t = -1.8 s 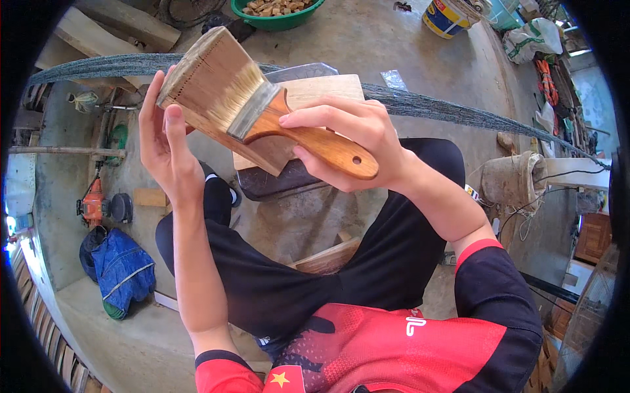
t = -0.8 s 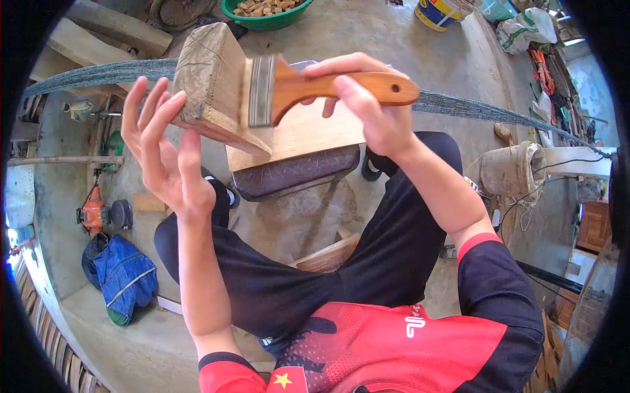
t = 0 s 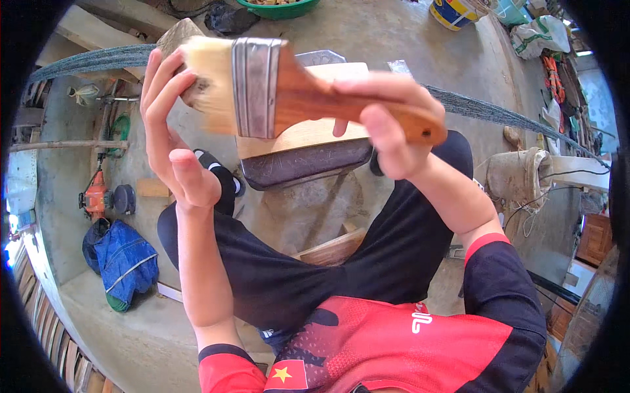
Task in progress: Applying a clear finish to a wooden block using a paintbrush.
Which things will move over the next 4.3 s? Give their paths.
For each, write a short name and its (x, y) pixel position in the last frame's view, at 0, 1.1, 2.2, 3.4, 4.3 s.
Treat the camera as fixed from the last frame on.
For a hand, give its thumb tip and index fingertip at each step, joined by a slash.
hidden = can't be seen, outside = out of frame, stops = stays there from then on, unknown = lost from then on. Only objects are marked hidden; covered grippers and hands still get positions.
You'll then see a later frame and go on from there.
rectangular wooden block: (189, 57) (214, 83) (197, 65) (201, 72) (193, 67)
wooden-handled paintbrush: (307, 96) (293, 141) (290, 129) (287, 131) (285, 110)
left hand: (175, 169)/(181, 63) (195, 132)/(179, 64) (172, 103)/(181, 57) (172, 99)/(175, 75) (182, 96)/(184, 77)
right hand: (356, 113)/(335, 89) (313, 150)/(293, 141) (325, 155)/(291, 142) (321, 154)/(288, 143) (317, 146)/(293, 130)

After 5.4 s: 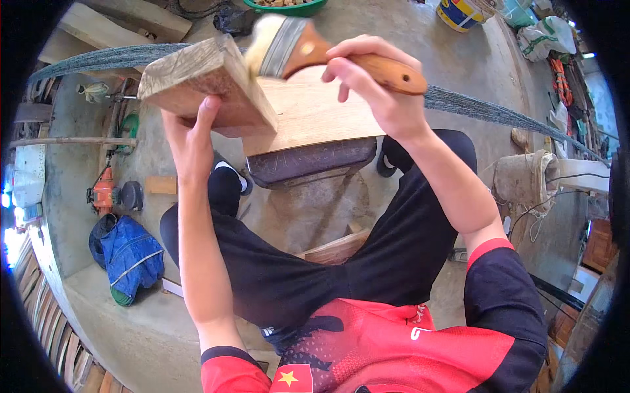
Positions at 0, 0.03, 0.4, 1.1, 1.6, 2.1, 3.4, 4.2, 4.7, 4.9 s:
rectangular wooden block: (209, 86) (208, 86) (260, 59) (236, 80) (223, 73) (232, 78) (238, 75) (234, 72) (234, 75) (242, 76)
wooden-handled paintbrush: (325, 57) (329, 50) (281, 120) (296, 64) (286, 117) (300, 140) (305, 67) (301, 135) (286, 92) (305, 79)
left hand: (205, 93)/(189, 77) (208, 92)/(188, 77) (249, 97)/(210, 72) (231, 89)/(209, 74) (176, 108)/(193, 71) (196, 93)/(196, 72) (246, 97)/(202, 67) (240, 91)/(201, 65) (167, 100)/(183, 74) (182, 93)/(184, 64)
right hand: (325, 79)/(324, 62) (330, 76)/(330, 55) (295, 145)/(292, 134) (310, 103)/(309, 65) (290, 140)/(287, 117) (300, 152)/(301, 141) (313, 101)/(304, 69) (308, 153)/(299, 138) (296, 130)/(284, 93) (315, 119)/(309, 83)

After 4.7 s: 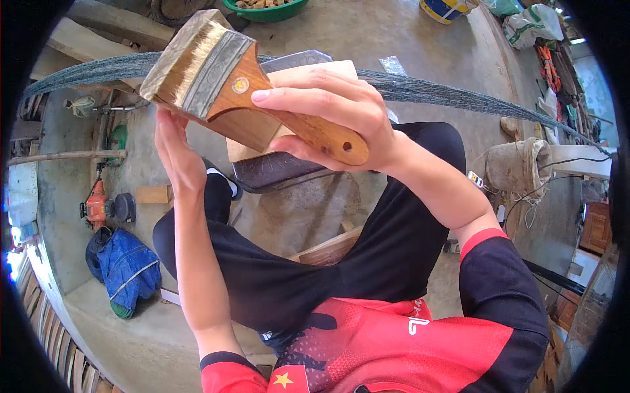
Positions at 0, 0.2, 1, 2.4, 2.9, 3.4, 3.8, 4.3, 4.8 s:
rectangular wooden block: (213, 83) (220, 84) (233, 85) (274, 97) (271, 98) (271, 103) (257, 104) (255, 109) (265, 105)
wooden-handled paintbrush: (260, 98) (278, 84) (321, 84) (297, 138) (373, 48) (267, 175) (355, 51) (306, 88) (252, 172)
left hand: (148, 114)/(163, 85) (162, 106)/(163, 76) (182, 107)/(147, 90) (211, 128)/(233, 132) (208, 125)/(229, 134) (205, 117)/(230, 130) (203, 127)/(218, 140) (196, 126)/(215, 136) (193, 123)/(216, 125)
right hand: (274, 136)/(256, 100) (292, 123)/(281, 88) (325, 86)/(322, 84) (311, 160)/(292, 152) (364, 51)/(353, 51) (285, 185)/(267, 176) (353, 50)/(341, 48) (317, 105)/(297, 87) (275, 181)/(253, 175)

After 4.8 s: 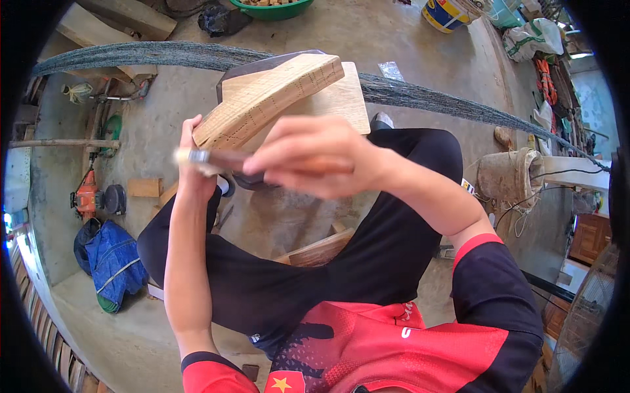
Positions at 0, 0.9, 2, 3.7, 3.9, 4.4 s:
rectangular wooden block: (266, 100) (264, 116) (258, 117) (268, 112) stops
wooden-handled paintbrush: (254, 163) (348, 41) (349, 77) (329, 49) (338, 67) (348, 72)
left hand: (192, 113)/(215, 117) (194, 108)/(215, 104) (188, 115)/(209, 105) (195, 114)/(213, 106) (202, 118)/(219, 106) (204, 116)/(221, 104)
right hand: (276, 174)/(254, 166) (366, 28)/(349, 30) (343, 51)/(362, 72) (335, 40)/(331, 50) (335, 50)/(338, 67) (337, 52)/(341, 69)

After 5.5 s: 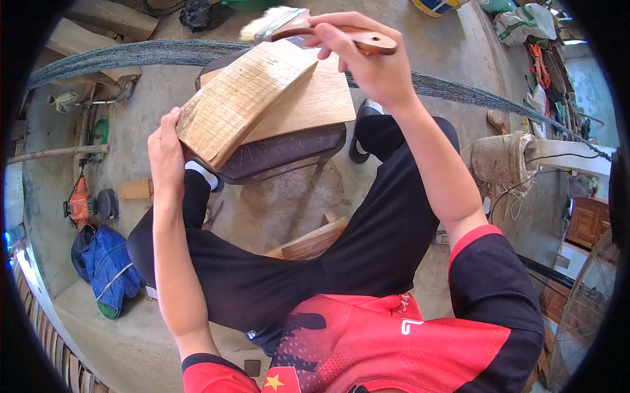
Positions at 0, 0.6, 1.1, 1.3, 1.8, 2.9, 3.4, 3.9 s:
wooden-handled paintbrush: (310, 31) (320, 69) (275, 61) (298, 70) (301, 54) (265, 78) (296, 103) (285, 103)
left hand: (170, 105)/(189, 125) (173, 110)/(192, 126) (174, 109)/(193, 124) (175, 110)/(193, 125) (174, 111)/(193, 114) (177, 112)/(196, 103) (175, 110)/(195, 103) (175, 109)/(196, 111)
right hand: (317, 32)/(309, 34) (306, 47)/(316, 70) (274, 67)/(272, 61) (291, 52)/(299, 70) (294, 48)/(298, 61) (267, 94)/(267, 82) (284, 93)/(293, 101) (285, 102)/(287, 99)

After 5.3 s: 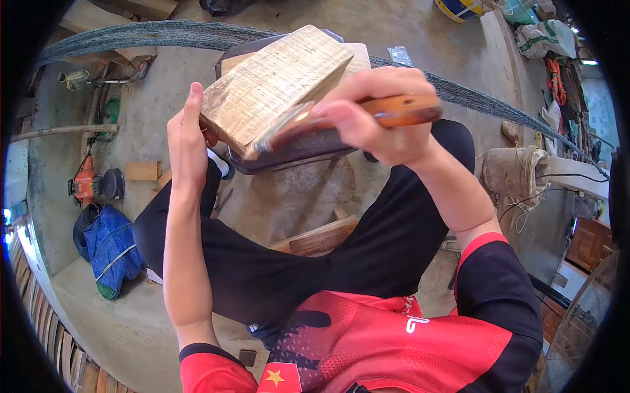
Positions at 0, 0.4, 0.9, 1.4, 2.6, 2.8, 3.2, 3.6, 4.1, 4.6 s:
wooden-handled paintbrush: (325, 118) (293, 85) (327, 103) (301, 73) (350, 83) (347, 73) (321, 55) (355, 64) (348, 50) (362, 32)
left hand: (195, 85)/(219, 114) (169, 90)/(219, 115) (207, 86)/(226, 94) (207, 88)/(224, 90) (204, 85)/(225, 102) (202, 86)/(223, 98) (203, 89)/(220, 90) (202, 89)/(221, 91) stops
right hand: (317, 120)/(320, 117) (300, 107)/(299, 83) (320, 96)/(323, 101) (313, 85)/(306, 76) (348, 63)/(351, 78) (344, 57)/(351, 71) (331, 50)/(331, 53) (355, 50)/(357, 59) (358, 37)/(354, 45) (369, 29)/(357, 32)

